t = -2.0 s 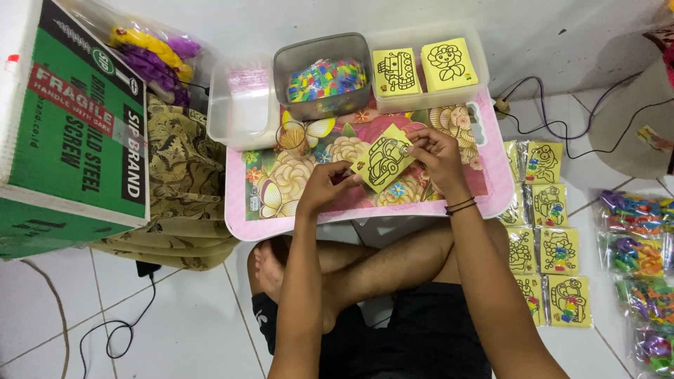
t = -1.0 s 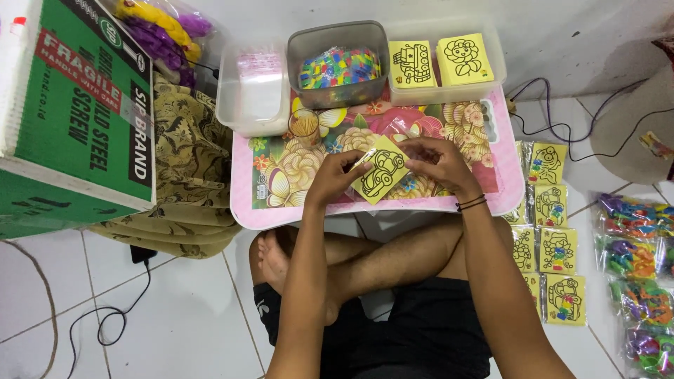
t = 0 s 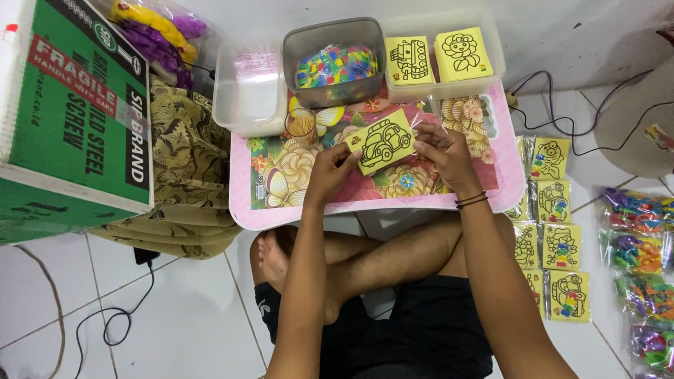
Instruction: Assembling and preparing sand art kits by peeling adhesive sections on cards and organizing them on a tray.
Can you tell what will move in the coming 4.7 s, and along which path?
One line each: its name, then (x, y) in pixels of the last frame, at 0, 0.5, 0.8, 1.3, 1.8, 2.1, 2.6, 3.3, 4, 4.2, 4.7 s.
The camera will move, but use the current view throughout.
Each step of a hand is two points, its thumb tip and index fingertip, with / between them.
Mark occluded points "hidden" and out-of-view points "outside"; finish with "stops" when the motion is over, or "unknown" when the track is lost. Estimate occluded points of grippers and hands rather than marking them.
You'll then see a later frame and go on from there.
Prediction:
yellow sand art card with car drawing: (380, 142) (376, 143) (373, 145) (373, 146) (364, 139) (361, 134) (362, 140) stops
clear plastic sleeve: (396, 135) (392, 138) (391, 141) (390, 141) (380, 133) (376, 127) (376, 133) (380, 134) (378, 137) stops
strip of colored sand packets: hidden hidden hidden hidden hidden hidden hidden (354, 56) (363, 50) (363, 49) (430, 109)
left hand: (362, 155)/(360, 167) (349, 152)/(357, 147) (353, 152)/(357, 139) (356, 151)/(359, 141) (349, 144)/(350, 130) (345, 142)/(342, 124) (346, 146)/(349, 137) stops
right hand: (414, 146)/(415, 127) (413, 144)/(408, 131) (420, 135)/(407, 133) (432, 130)/(420, 143) (453, 119)/(435, 127) (440, 90)/(440, 86) (370, 60)/(373, 52) (372, 48)/(368, 53) (374, 50)/(379, 51) (374, 45)/(376, 44) (441, 113)/(437, 107)

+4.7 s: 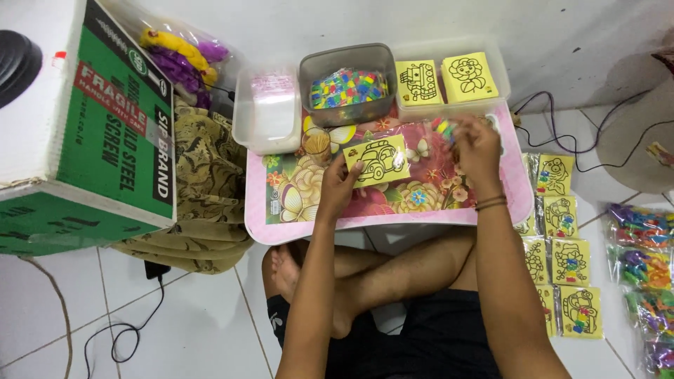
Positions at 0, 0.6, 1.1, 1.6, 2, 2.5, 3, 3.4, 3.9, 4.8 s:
yellow sand art card with car drawing: (377, 161) (377, 162) (385, 170) (388, 171) (387, 176) (388, 176) (381, 181) (387, 182) (387, 177) (376, 160)
clear plastic sleeve: (393, 157) (394, 160) (402, 169) (404, 169) (402, 175) (402, 174) (397, 181) (402, 181) (401, 176) (391, 153)
strip of colored sand packets: (443, 128) (437, 161) (413, 171) (408, 154) (390, 162) (385, 163) (383, 170) (383, 169) (382, 164) (364, 148)
left hand: (360, 164)/(363, 155) (363, 161)/(366, 160) (370, 171)/(373, 159) (374, 173)/(378, 160) (370, 176)/(373, 163) (371, 178)/(373, 163) (370, 175)/(370, 167) (372, 181)/(373, 176) (362, 171)/(370, 166) (350, 160)/(355, 152)
right hand: (454, 132)/(450, 126) (444, 157)/(439, 147) (429, 165)/(436, 152) (420, 161)/(431, 139) (402, 171)/(406, 153) (399, 166)/(404, 159) (394, 176)/(406, 171) (401, 174)/(400, 163) (397, 172)/(397, 157) (442, 127)/(419, 140)

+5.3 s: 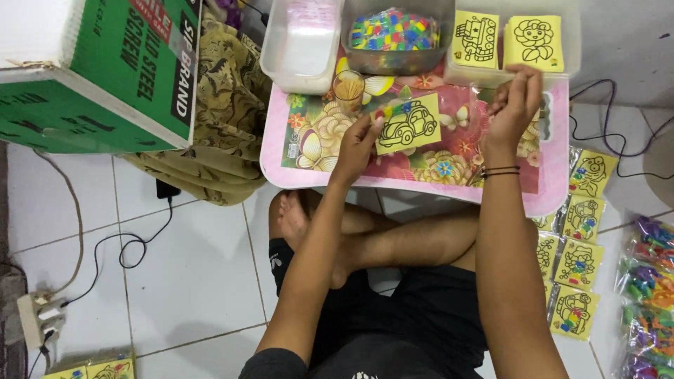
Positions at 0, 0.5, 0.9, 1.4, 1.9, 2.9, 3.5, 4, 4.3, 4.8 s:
yellow sand art card with car drawing: (406, 124) (392, 140) (395, 142) (399, 137) (403, 129) (399, 133) (395, 131) stops
clear plastic sleeve: (422, 119) (404, 140) (406, 143) (412, 138) (418, 127) (415, 131) stops
strip of colored sand packets: (398, 109) (392, 113) (387, 116) (381, 119) (393, 113) (390, 118) (385, 115) stops
wooden toothpick: hidden hidden hidden (358, 90) (397, 59) (436, 133) hidden hidden hidden hidden
left hand: (380, 122)/(389, 116) (374, 124)/(381, 120) (378, 128)/(384, 129) (380, 121)/(389, 121) (379, 122)/(390, 118) (373, 121)/(384, 116) (391, 138)/(380, 114) stops
right hand: (522, 75)/(509, 70) (366, 102)/(366, 95) (364, 106)/(359, 103) (369, 90)/(364, 87) (412, 56)/(409, 55) (428, 134)/(432, 125) (429, 132)/(429, 130) (443, 127)/(433, 139) (445, 132)/(434, 144) (454, 126)/(423, 130)

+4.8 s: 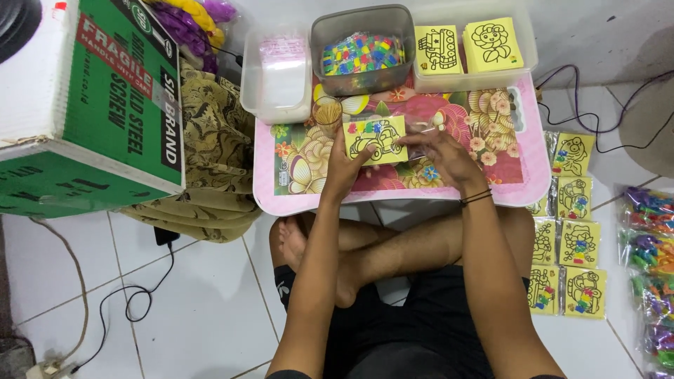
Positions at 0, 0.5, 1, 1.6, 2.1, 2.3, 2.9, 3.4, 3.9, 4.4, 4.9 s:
yellow sand art card with car drawing: (376, 141) (375, 140) (391, 130) (407, 162) (400, 162) (398, 161) (400, 161) (398, 159) (399, 156) (396, 155) (408, 149)
clear plastic sleeve: (392, 139) (391, 137) (404, 122) (406, 148) (401, 148) (401, 147) (400, 155) (398, 158) (399, 155) (396, 155) (408, 149)
strip of colored sand packets: (365, 127) (364, 128) (379, 122) (403, 172) (392, 172) (390, 171) (394, 172) (390, 167) (393, 165) (390, 165) (407, 159)
left hand: (375, 150)/(359, 125) (373, 149)/(358, 125) (374, 145)/(367, 125) (379, 153)/(370, 120) (377, 151)/(373, 125) (377, 151)/(375, 125) (378, 153)/(375, 123) (377, 152)/(375, 124) (377, 147)/(368, 118) (376, 145)/(366, 118) (380, 150)/(374, 124)
right hand: (432, 129)/(404, 137) (446, 120)/(398, 141) (424, 127)/(451, 95) (425, 131)/(444, 98) (415, 147)/(420, 120) (416, 143)/(419, 122) (419, 133)/(418, 127) (410, 141)/(410, 125) (414, 135)/(420, 142) (410, 141)/(418, 145) (421, 130)/(425, 134)

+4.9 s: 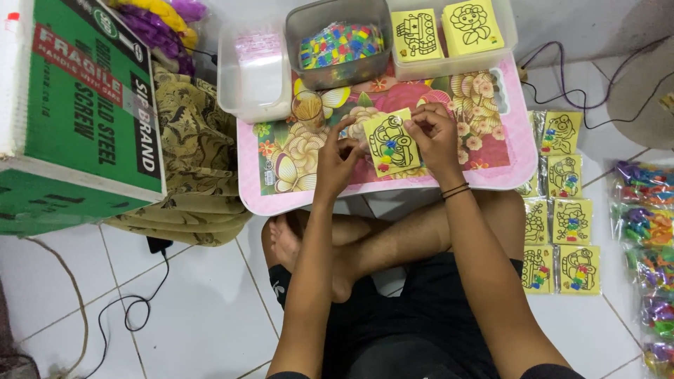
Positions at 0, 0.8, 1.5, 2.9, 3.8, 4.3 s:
yellow sand art card with car drawing: (392, 142) (521, 162) (588, 226) hidden (568, 225) (568, 225)
clear plastic sleeve: (392, 142) (521, 162) (588, 226) hidden (568, 225) (568, 225)
strip of colored sand packets: (388, 154) (512, 173) hidden hidden (563, 232) (563, 232)
left hand: (363, 146)/(355, 119) (366, 144)/(364, 124) (366, 145)/(366, 131) (366, 145)/(366, 131) (350, 153)/(350, 153) (354, 156)/(355, 153)
right hand: (403, 122)/(408, 127) (542, 147)/(541, 149) (599, 229)/(617, 213) (495, 50)/outside (279, 77)/(276, 81) (269, 76)/(271, 76)

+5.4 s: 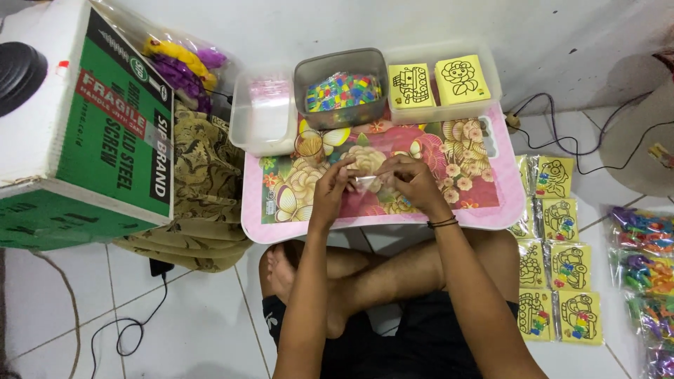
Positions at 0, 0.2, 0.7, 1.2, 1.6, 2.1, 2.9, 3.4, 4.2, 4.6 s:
clear plastic sleeve: (365, 183) (361, 187) (363, 183) (372, 179) (378, 176) (379, 179) (375, 175) (375, 184) (372, 200) (376, 193)
left hand: (344, 169)/(356, 160) (350, 173)/(347, 163) (350, 172)/(348, 173) (360, 182)/(364, 175) (372, 194)/(371, 191) (370, 195)/(368, 198) (372, 194)/(370, 184) (363, 191)/(372, 184) (364, 183)/(364, 187) (366, 183)/(368, 176)
right hand: (381, 178)/(379, 175) (378, 185)/(374, 179) (405, 159)/(377, 169) (387, 170)/(386, 169) (393, 161)/(392, 159) (395, 160)/(392, 159) (386, 170)/(385, 156) (386, 177)/(386, 153) (384, 170)/(384, 166) (382, 173)/(387, 169)

